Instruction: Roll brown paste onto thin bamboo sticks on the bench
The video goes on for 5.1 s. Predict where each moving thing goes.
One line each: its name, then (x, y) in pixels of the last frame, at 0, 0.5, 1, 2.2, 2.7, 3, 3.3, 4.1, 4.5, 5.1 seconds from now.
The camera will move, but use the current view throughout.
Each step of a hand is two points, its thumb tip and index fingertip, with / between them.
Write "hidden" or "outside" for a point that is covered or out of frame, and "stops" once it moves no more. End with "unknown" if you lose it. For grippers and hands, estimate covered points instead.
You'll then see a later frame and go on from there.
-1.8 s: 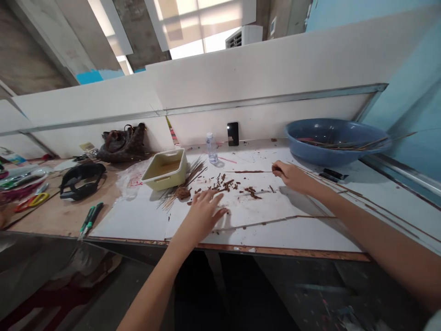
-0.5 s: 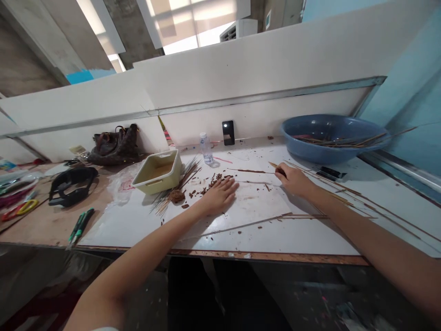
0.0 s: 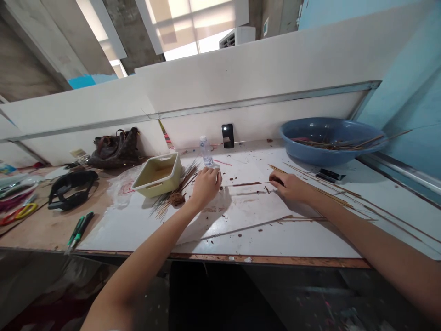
bamboo stick coated with brown paste: (249, 184) (247, 199) (243, 201) (245, 200) (243, 200) stops
left hand: (220, 175)/(219, 175) (245, 212)/(241, 198) (237, 210)/(235, 197) (246, 200)/(247, 202) (243, 201)/(244, 202) (243, 201)/(244, 202) (242, 202)/(243, 202) (238, 202)/(239, 203) (238, 202)/(239, 204) (232, 202)/(233, 202)
right hand: (271, 182)/(270, 184) (257, 201)/(254, 200) (244, 215)/(240, 201) (246, 201)/(244, 200) (245, 201)/(245, 205) (243, 200)/(242, 202) (243, 201)/(246, 207) (247, 200)/(245, 202) (248, 200)/(250, 206) (249, 200)/(250, 205)

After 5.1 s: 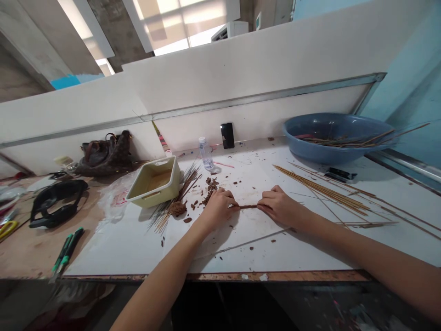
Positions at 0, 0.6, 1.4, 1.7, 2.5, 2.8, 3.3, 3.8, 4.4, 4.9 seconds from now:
left hand: (239, 208)/(240, 209) (233, 208)/(236, 211) (239, 209)/(242, 209) (240, 207)/(241, 209) (236, 208)/(237, 211) (240, 209)/(240, 209) (240, 204)/(242, 210) (241, 211)/(242, 205) (246, 229)/(242, 208) (251, 231)/(244, 211)
right hand: (257, 206)/(259, 211) (249, 208)/(247, 211) (246, 209)/(244, 211) (247, 210)/(245, 210) (250, 209)/(251, 213) (248, 210)/(247, 209) (247, 208)/(249, 213) (242, 220)/(243, 199) (244, 232)/(244, 207) (246, 237)/(248, 210)

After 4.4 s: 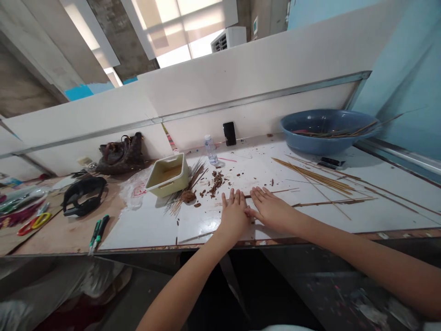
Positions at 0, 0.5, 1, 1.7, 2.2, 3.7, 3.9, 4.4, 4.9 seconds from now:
bamboo stick coated with brown paste: (248, 196) (249, 198) (249, 197) (249, 202) (250, 202) (254, 208) (251, 198) (253, 194) (256, 169)
long bare bamboo stick: (214, 233) (214, 233) (214, 233) (214, 233) (214, 233) (214, 233) (214, 233) (214, 233) (251, 199)
left hand: (248, 210)/(244, 193) (252, 211)/(246, 196) (251, 205)/(244, 193) (251, 211)/(245, 197) (250, 213)/(246, 200) (236, 217)/(242, 203) (233, 212)/(239, 200) (210, 229)/(201, 210) (216, 219)/(214, 202)
right hand: (247, 212)/(246, 193) (248, 215)/(250, 196) (248, 211)/(247, 193) (249, 220)/(250, 198) (250, 223)/(249, 200) (279, 205)/(277, 207) (276, 194)/(275, 196) (275, 188)/(276, 190) (281, 162)/(277, 165)

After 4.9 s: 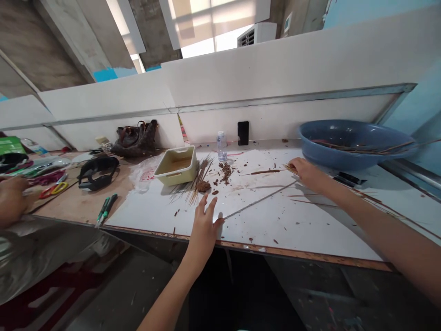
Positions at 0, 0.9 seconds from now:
bamboo stick coated with brown paste: (265, 172) (240, 194)
long bare bamboo stick: (256, 201) (266, 191)
left hand: (218, 216)/(218, 199) (243, 205)/(236, 192)
right hand: (294, 169)/(288, 172) (240, 207)/(234, 189)

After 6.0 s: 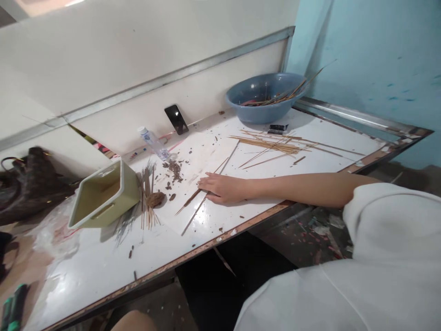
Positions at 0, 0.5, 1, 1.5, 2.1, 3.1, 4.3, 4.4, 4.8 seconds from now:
bamboo stick coated with brown paste: (194, 196) (194, 196) (194, 196) (199, 194) (201, 191) (203, 178) stops
right hand: (207, 198)/(195, 190) (207, 200)/(196, 193) (206, 200)/(195, 193) (204, 195)/(197, 193) (206, 190)/(202, 192) (209, 179)/(207, 183) (208, 180)/(202, 178) stops

